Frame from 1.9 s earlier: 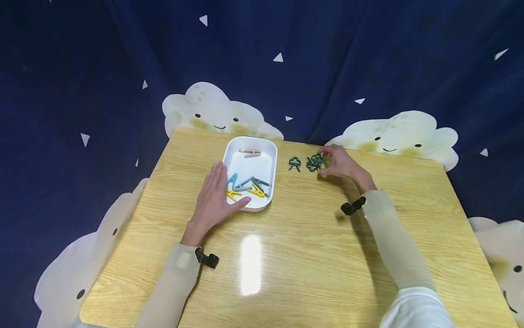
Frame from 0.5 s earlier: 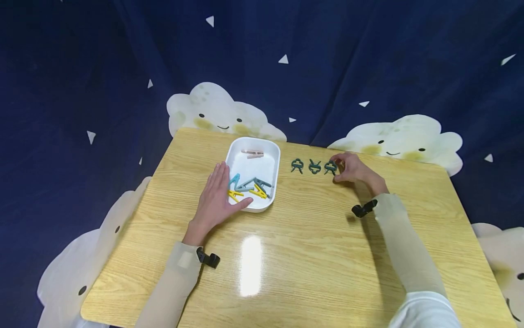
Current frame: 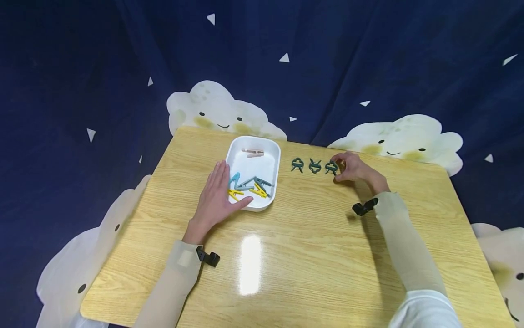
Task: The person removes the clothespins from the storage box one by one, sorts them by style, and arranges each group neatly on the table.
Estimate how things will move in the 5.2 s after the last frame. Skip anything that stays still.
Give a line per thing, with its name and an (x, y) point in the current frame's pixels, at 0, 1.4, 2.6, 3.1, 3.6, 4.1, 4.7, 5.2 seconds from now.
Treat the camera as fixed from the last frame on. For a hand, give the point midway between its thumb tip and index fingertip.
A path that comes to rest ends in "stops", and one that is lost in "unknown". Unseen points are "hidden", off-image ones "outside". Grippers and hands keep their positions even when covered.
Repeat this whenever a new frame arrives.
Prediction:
right hand: (335, 170) (310, 166) (267, 173) (263, 173) (261, 184) stops

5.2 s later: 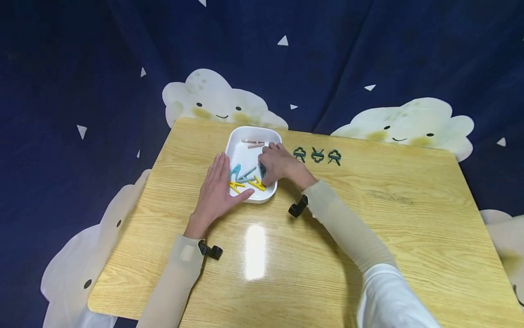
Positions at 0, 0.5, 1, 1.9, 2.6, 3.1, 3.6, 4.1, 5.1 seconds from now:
dark teal clothespin: (263, 170) (262, 168) (265, 162) (291, 154) (301, 163) (303, 170) stops
right hand: (266, 176) (265, 174) (265, 164) (291, 155) (302, 164) (304, 169) (301, 170) (303, 163) (309, 156)

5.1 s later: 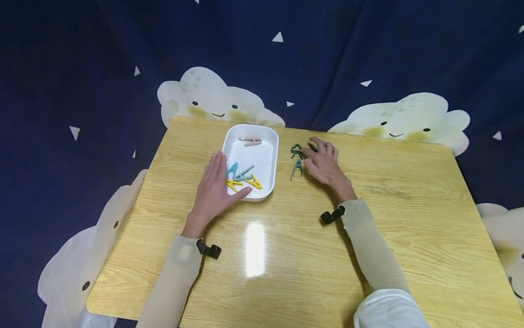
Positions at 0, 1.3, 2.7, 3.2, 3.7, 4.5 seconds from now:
pale gray-blue clothespin: (243, 174) (243, 174) (243, 174) (243, 174) (243, 167) (235, 166)
right hand: (306, 153) (297, 168) (254, 170) (254, 173) (254, 168) (245, 169)

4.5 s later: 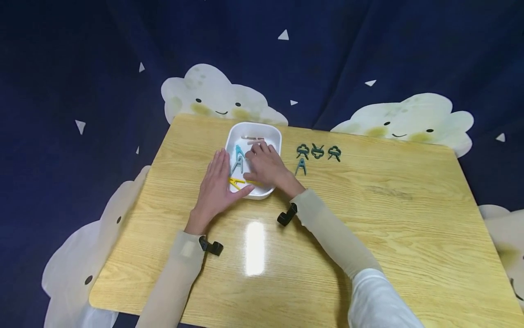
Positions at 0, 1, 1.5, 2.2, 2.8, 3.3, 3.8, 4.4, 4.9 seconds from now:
pale gray-blue clothespin: (238, 164) (239, 165) (238, 164) (239, 164) (247, 162) (256, 162) (270, 160) (283, 163) (301, 165)
right hand: (248, 167) (243, 166) (243, 167) (244, 165) (254, 163) (263, 163) (276, 162) (290, 164) (306, 166)

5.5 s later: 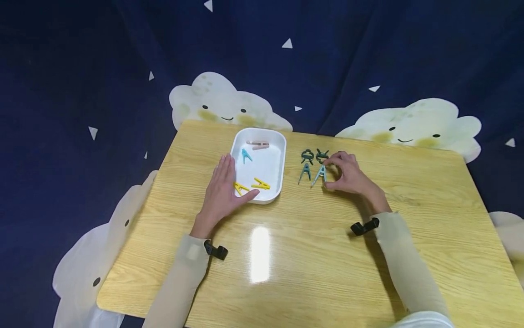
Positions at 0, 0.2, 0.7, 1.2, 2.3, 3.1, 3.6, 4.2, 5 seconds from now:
pale pink clothespin: (258, 145) (258, 145) (258, 145) (258, 145) (258, 145) (258, 145) (258, 145) (254, 145) (258, 164)
right hand: (325, 175) (328, 175) (327, 175) (326, 175) (340, 160) (328, 150) (297, 148) (258, 152) (266, 167)

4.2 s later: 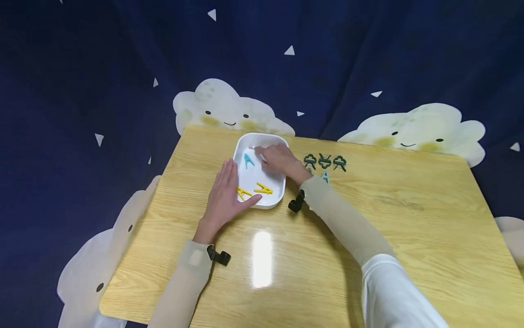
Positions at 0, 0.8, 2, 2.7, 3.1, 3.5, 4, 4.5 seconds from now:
pale pink clothespin: (257, 149) (261, 169) (264, 165) (266, 164) (269, 164) (279, 162) (293, 162) (307, 164)
right hand: (261, 156) (269, 171) (266, 173) (266, 169) (269, 169) (279, 166) (293, 165) (306, 166)

